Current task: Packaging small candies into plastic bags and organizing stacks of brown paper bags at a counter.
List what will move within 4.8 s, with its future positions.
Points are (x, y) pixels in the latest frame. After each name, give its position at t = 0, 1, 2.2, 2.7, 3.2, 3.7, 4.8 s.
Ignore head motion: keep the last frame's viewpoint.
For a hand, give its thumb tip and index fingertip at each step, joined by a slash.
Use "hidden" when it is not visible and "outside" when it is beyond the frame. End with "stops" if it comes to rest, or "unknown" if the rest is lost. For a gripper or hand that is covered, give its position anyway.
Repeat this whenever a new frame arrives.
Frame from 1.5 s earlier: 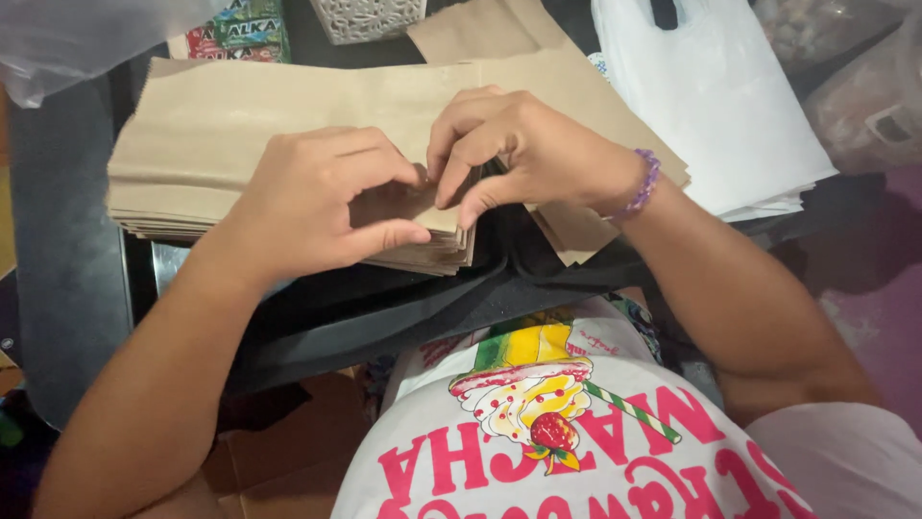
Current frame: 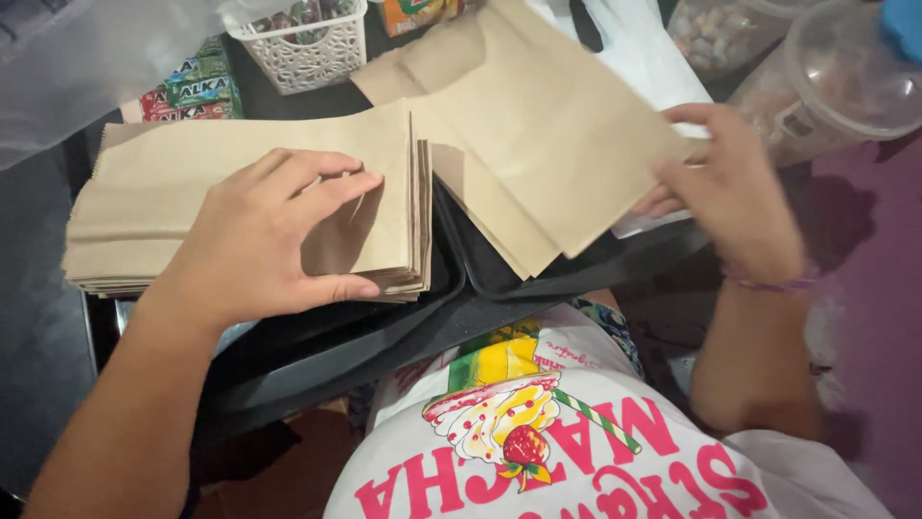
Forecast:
brown paper bag: (555, 123) (465, 119) hidden hidden hidden hidden hidden
brown paper bag: (238, 195) (331, 168) (483, 134) (483, 134) (483, 134) hidden hidden
brown paper bag: hidden hidden (233, 186) (241, 178) (589, 107) (493, 141) (487, 168)
brown paper bag: hidden hidden hidden hidden (232, 192) (232, 192) (526, 72)
left hand: (375, 286)/(374, 181) (360, 244)/(334, 130) (340, 235)/(350, 196) (351, 214)/(338, 179) (359, 241)/(310, 123) (363, 265)/(363, 195) (334, 182)/(279, 128)
right hand: (654, 168)/(663, 121) (443, 165)/(434, 177) (578, 199)/(587, 134) (364, 216)/(377, 201) (748, 123)/(775, 87) (593, 188)/(607, 145) (708, 54)/(719, 40)

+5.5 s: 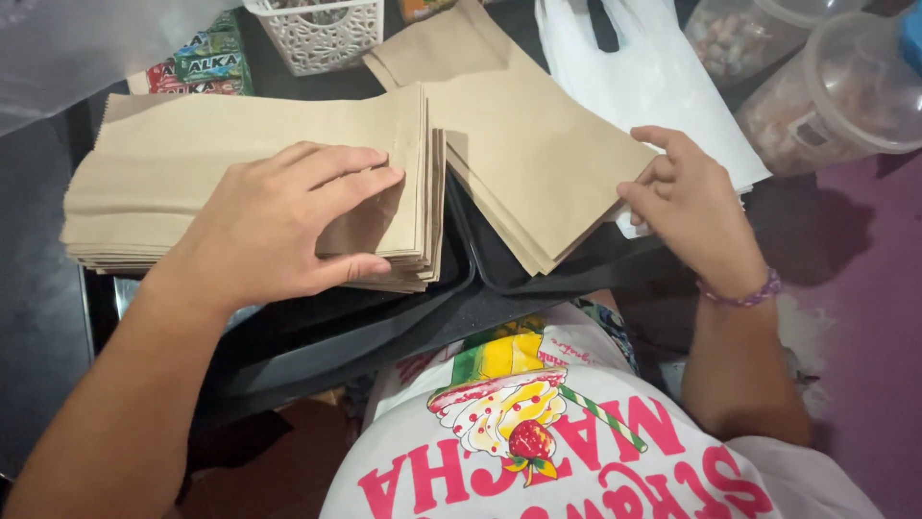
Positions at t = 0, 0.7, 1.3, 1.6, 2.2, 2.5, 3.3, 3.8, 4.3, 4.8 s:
brown paper bag: (511, 130) (465, 98) (465, 98) (465, 98) (465, 98) (465, 98) (465, 98) hidden hidden hidden
brown paper bag: (248, 173) (248, 173) (248, 173) (237, 175) (233, 176) (231, 172) (576, 106) (520, 132) (492, 140) (492, 140)
brown paper bag: hidden hidden hidden hidden hidden hidden (250, 175) (250, 175) (240, 172) (295, 137)
left hand: (384, 263)/(394, 175) (379, 255)/(387, 178) (378, 255)/(387, 180) (379, 262)/(391, 168) (377, 266)/(386, 170) (356, 216)/(381, 176) (404, 267)/(424, 220) (395, 261)/(415, 221) (371, 232)/(377, 178) (312, 197)/(266, 198)
right hand: (625, 186)/(633, 137) (412, 212)/(419, 203) (401, 212)/(417, 214) (379, 208)/(378, 197) (398, 217)/(400, 213) (364, 219)/(354, 182) (708, 155)/(737, 128) (623, 178)/(643, 148) (542, 184)/(551, 157) (477, 104)/(460, 119)

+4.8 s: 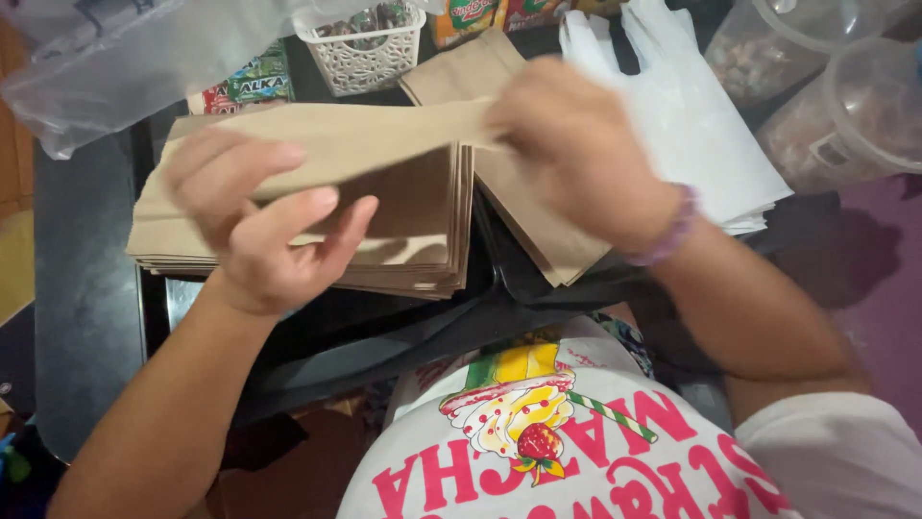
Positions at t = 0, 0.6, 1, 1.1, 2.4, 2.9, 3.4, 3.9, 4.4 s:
brown paper bag: (346, 148) (588, 143) (542, 152) (542, 152) hidden hidden hidden hidden hidden
brown paper bag: hidden (306, 181) (300, 182) (299, 183) (553, 146) (561, 225) (561, 225) (561, 225) hidden
brown paper bag: hidden hidden hidden hidden (300, 184) (297, 185) (584, 101) (583, 139) (545, 188)
left hand: (364, 202)/(326, 201) (433, 258)/(452, 238) (410, 244)/(403, 236) (400, 229)/(396, 230) (433, 262)/(436, 228) (407, 223)/(396, 225) (426, 242)/(424, 224) (436, 266)/(449, 236) (429, 255)/(442, 235)
right hand: (512, 120)/(497, 133) (680, 196)/(715, 154) (634, 209)/(669, 163) (605, 198)/(627, 169) (640, 207)/(662, 151) (476, 226)/(467, 186) (752, 143)/(774, 137) (664, 194)/(695, 146) (624, 216)/(658, 147)

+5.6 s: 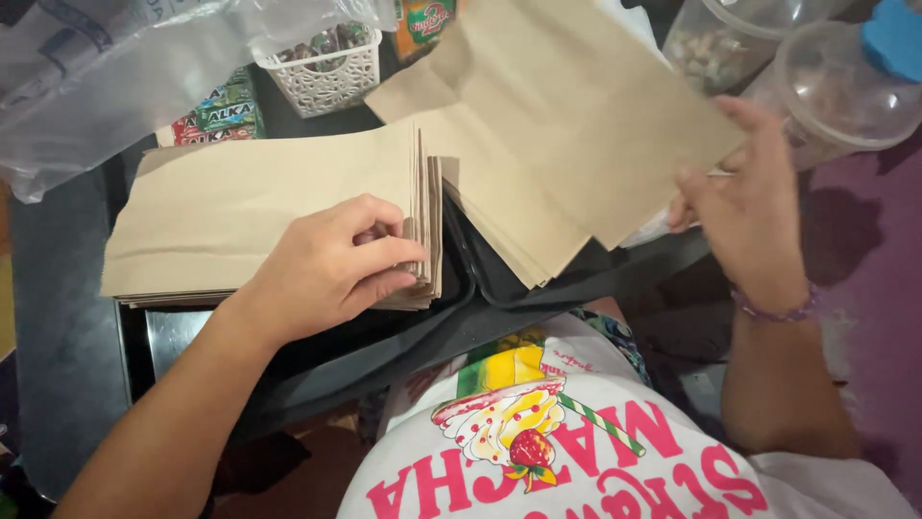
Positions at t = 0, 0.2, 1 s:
brown paper bag: (583, 108) (549, 128) (502, 152)
left hand: (410, 275)/(418, 258) (403, 266)/(407, 254) (379, 235)/(381, 227)
right hand: (680, 174)/(718, 110) (641, 189)/(662, 132) (586, 214)/(618, 138)

